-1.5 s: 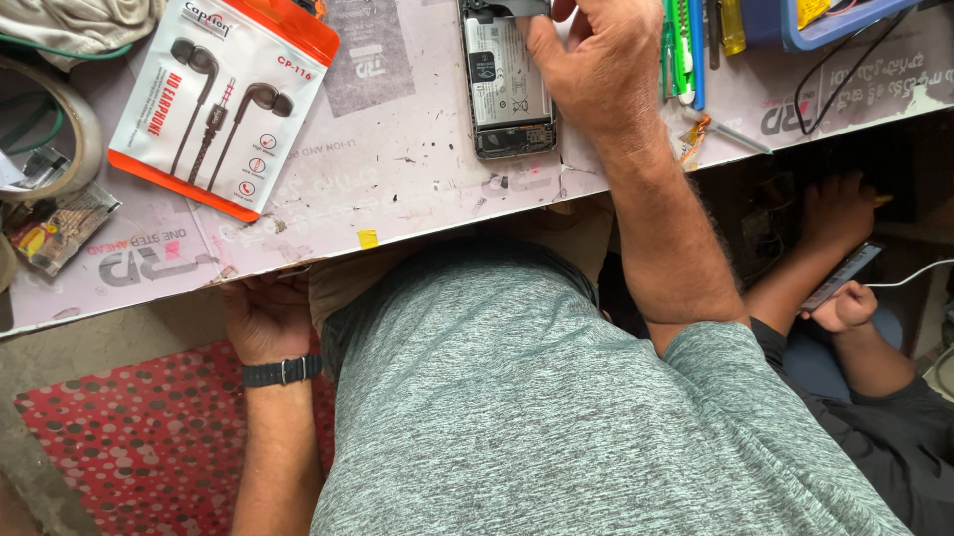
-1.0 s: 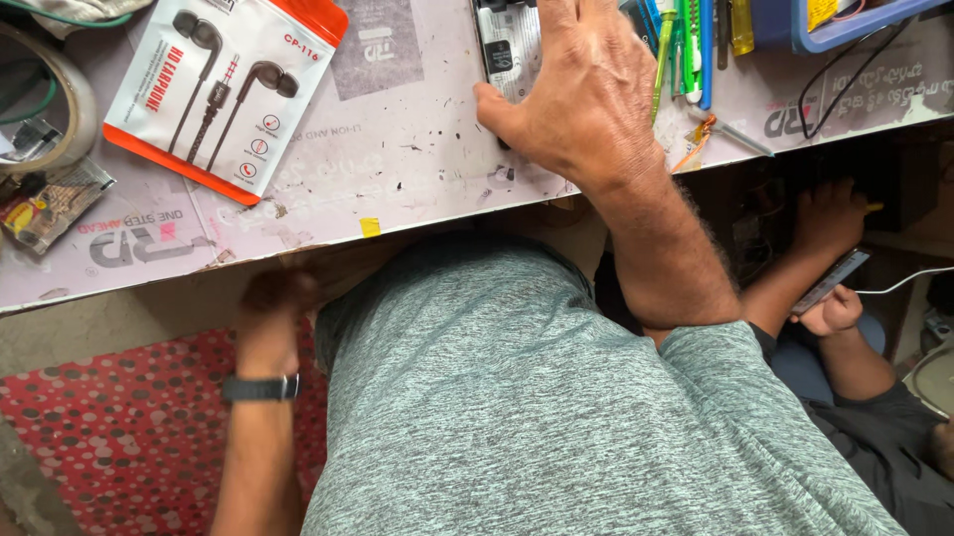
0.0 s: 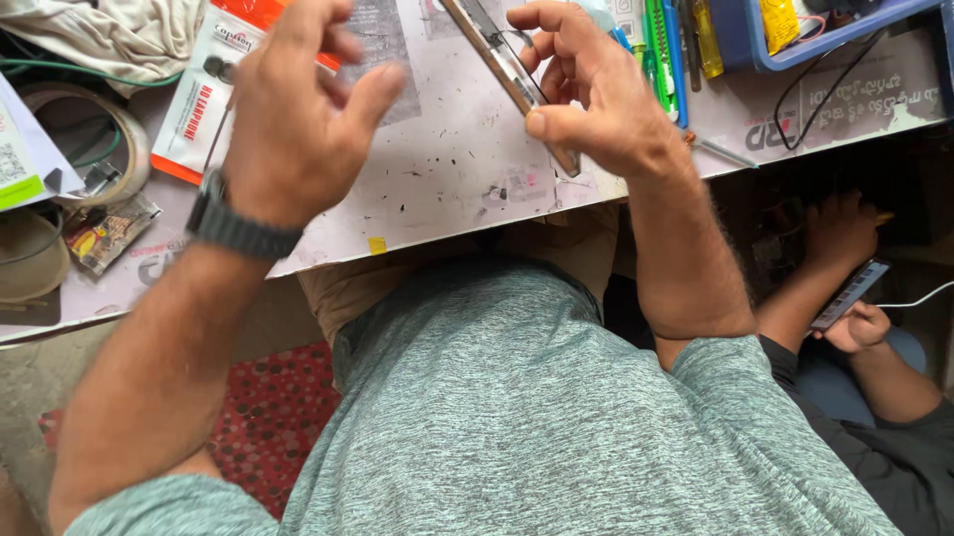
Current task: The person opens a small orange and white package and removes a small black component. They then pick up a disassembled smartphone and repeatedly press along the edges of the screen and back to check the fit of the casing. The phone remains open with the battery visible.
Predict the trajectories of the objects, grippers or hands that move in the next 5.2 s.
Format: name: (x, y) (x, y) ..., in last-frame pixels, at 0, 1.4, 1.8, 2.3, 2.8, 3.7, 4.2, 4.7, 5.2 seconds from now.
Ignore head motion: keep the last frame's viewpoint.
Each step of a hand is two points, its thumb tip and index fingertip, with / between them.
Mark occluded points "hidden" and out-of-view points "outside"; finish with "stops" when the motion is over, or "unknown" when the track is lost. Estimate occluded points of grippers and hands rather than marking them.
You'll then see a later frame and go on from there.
smartphone with open back: (508, 74) (513, 69) (513, 79) (519, 77) (514, 83) (511, 86) (513, 86) (507, 73) (484, 33)
left hand: (380, 84)/(353, 33) (473, 16)/outside (465, 21)/outside (482, 12)/outside (474, 15)/outside (447, 9)/outside (445, 9)/outside (455, 10)/outside outside
right hand: (534, 128)/(523, 18) (519, 118)/(473, 4) (517, 128)/(472, 7) (522, 114)/(472, 7) (518, 114)/(472, 11) (514, 115)/(467, 18) (518, 115)/(463, 19) (509, 105)/(465, 8) (458, 111)/outside

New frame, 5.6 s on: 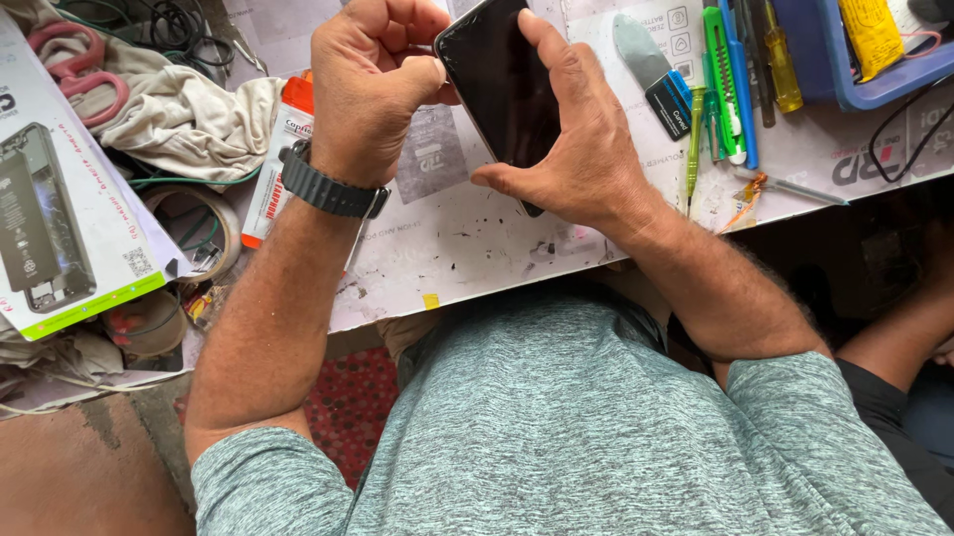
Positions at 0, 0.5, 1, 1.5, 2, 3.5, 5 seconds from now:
smartphone with open back: (507, 98) (512, 111) (531, 157) (536, 159) (535, 162) (530, 148) (524, 135)
left hand: (432, 64)/(444, 26) (457, 61)/(448, 22) (491, 101)/(455, 70) (493, 120)/(462, 77) (494, 122)/(463, 77) (469, 110)/(483, 83) (487, 102)/(454, 79)
right hand: (476, 180)/(534, 24) (500, 184)/(517, 27) (534, 207)/(482, 76) (538, 206)/(480, 83) (540, 202)/(478, 88) (540, 110)/(483, 83) (573, 177)/(483, 130)

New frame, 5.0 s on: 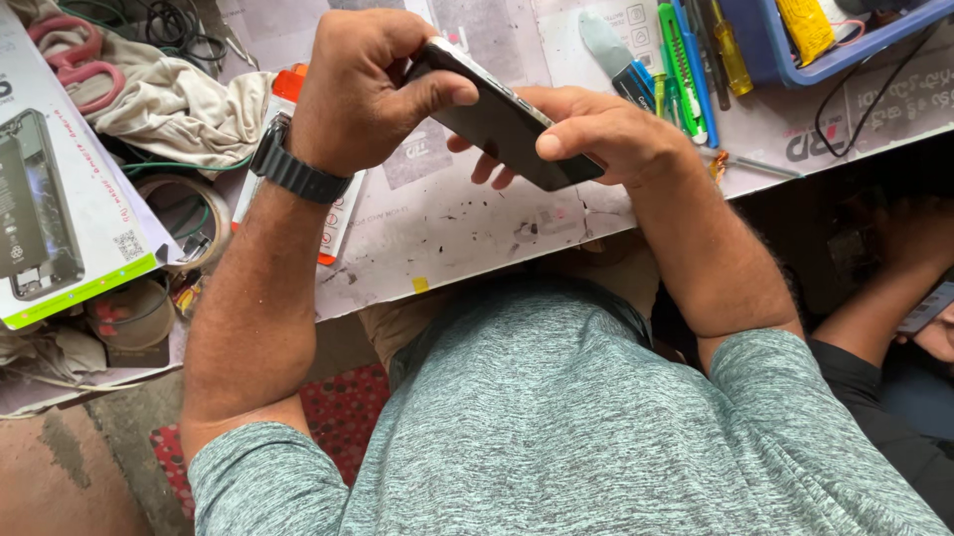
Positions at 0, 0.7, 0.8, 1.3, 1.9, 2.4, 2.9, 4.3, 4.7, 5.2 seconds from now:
smartphone with open back: (505, 119) (500, 81) (508, 87) (526, 112) (523, 113) (522, 117) (521, 125) (519, 123) (518, 124) (527, 110)
left hand: (470, 91)/(439, 73) (464, 52)/(439, 11) (484, 82)/(450, 13) (490, 80)/(464, 48) (489, 80)/(459, 65) (474, 83)/(453, 73) (470, 78)/(452, 77) (468, 80)/(454, 54) (461, 78)/(462, 54) (484, 77)/(441, 23)
right hand: (552, 148)/(467, 121) (492, 144)/outside (503, 147)/outside (526, 162)/(463, 33) (528, 167)/(457, 45) (525, 176)/(461, 46) (523, 176)/(461, 53) (521, 162)/(461, 52) (518, 161)/(461, 51) (545, 114)/(456, 101)

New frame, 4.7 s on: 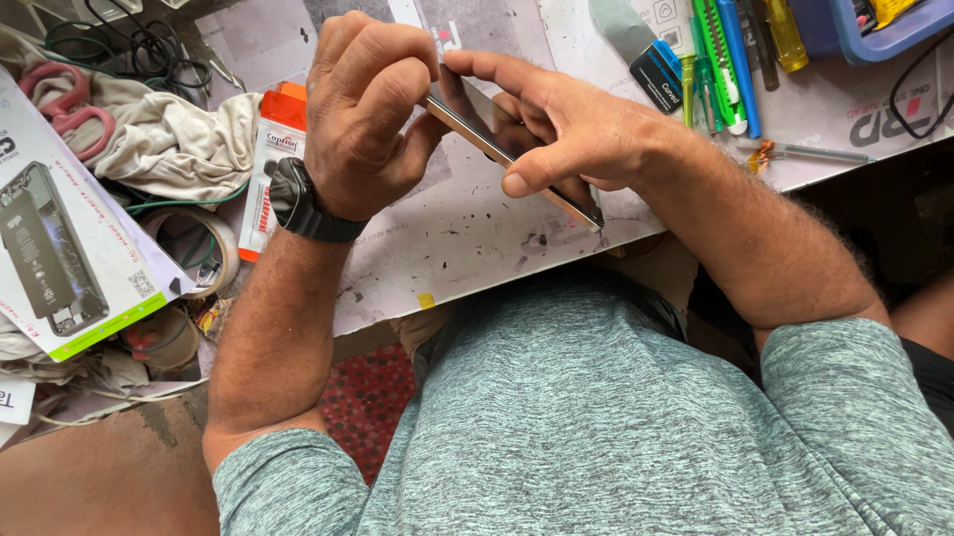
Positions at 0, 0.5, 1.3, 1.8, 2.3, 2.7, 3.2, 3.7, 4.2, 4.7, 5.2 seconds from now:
smartphone with open back: (510, 146) (515, 136) (476, 129) (475, 135) (471, 140) (471, 143) (472, 130) (473, 127) (444, 111) (449, 118) (449, 124)
left hand: (445, 99)/(431, 88) (463, 106)/(402, 60) (376, 72)/(412, 25) (366, 94)/(420, 32) (357, 99)/(422, 24) (366, 105)/(423, 42) (385, 93)/(423, 50) (397, 87)/(428, 86) (375, 49)/(461, 42) (356, 27)/(442, 30) (362, 28)/(431, 37)
right hand: (509, 192)/(450, 60) (530, 146)/(447, 120) (506, 82)/(440, 106) (507, 95)/(444, 109) (501, 100)/(439, 110) (504, 107)/(441, 115) (506, 106)/(448, 105) (494, 105)/(450, 93) (459, 98)/(468, 25) (459, 83)/(443, 82) (460, 100)/(445, 87)

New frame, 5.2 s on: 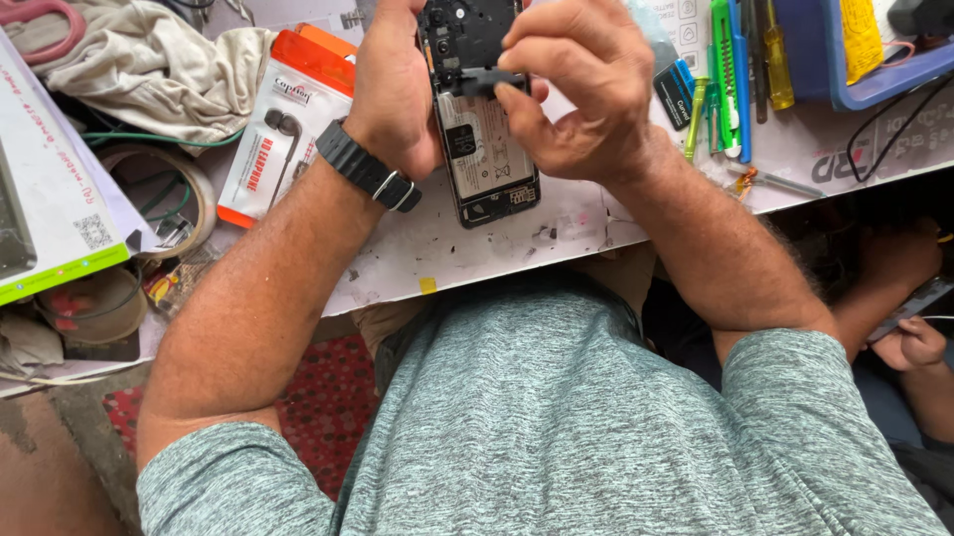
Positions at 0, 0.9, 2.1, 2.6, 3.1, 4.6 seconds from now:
smartphone with open back: (480, 101) (488, 97) (588, 67) (545, 43) (561, 66) (581, 117)
left hand: outside/(483, 4) outside/(502, 20) (501, 57)/(486, 44) (482, 52)/(500, 69) (505, 42)/(512, 7) (522, 94)/(550, 91)
right hand: (507, 78)/(506, 60) (492, 118)/(550, 13) (631, 23)/(580, 45) (579, 2)/(556, 8) (576, 20)/(535, 23) (600, 90)/(497, 59)

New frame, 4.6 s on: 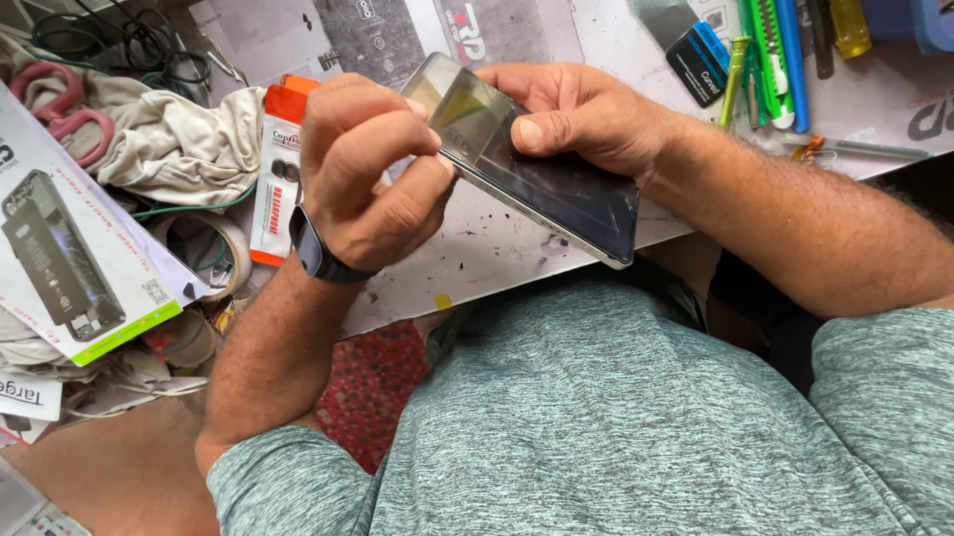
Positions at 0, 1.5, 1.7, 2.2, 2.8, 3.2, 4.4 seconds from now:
smartphone with open back: (519, 158) (516, 191) (519, 191) (526, 204) (543, 216) (547, 216) (550, 209)
left hand: (450, 148)/(448, 159) (465, 169)/(420, 186) (469, 174)/(413, 191) (480, 193)/(399, 213) (478, 212)/(412, 238) (483, 209)/(419, 232) (491, 200)/(421, 208)
right hand: (525, 132)/(446, 101) (519, 174)/(445, 129) (523, 178)/(446, 130) (536, 191)/(451, 149) (553, 197)/(469, 181) (547, 192)/(467, 177) (541, 179)/(463, 171)

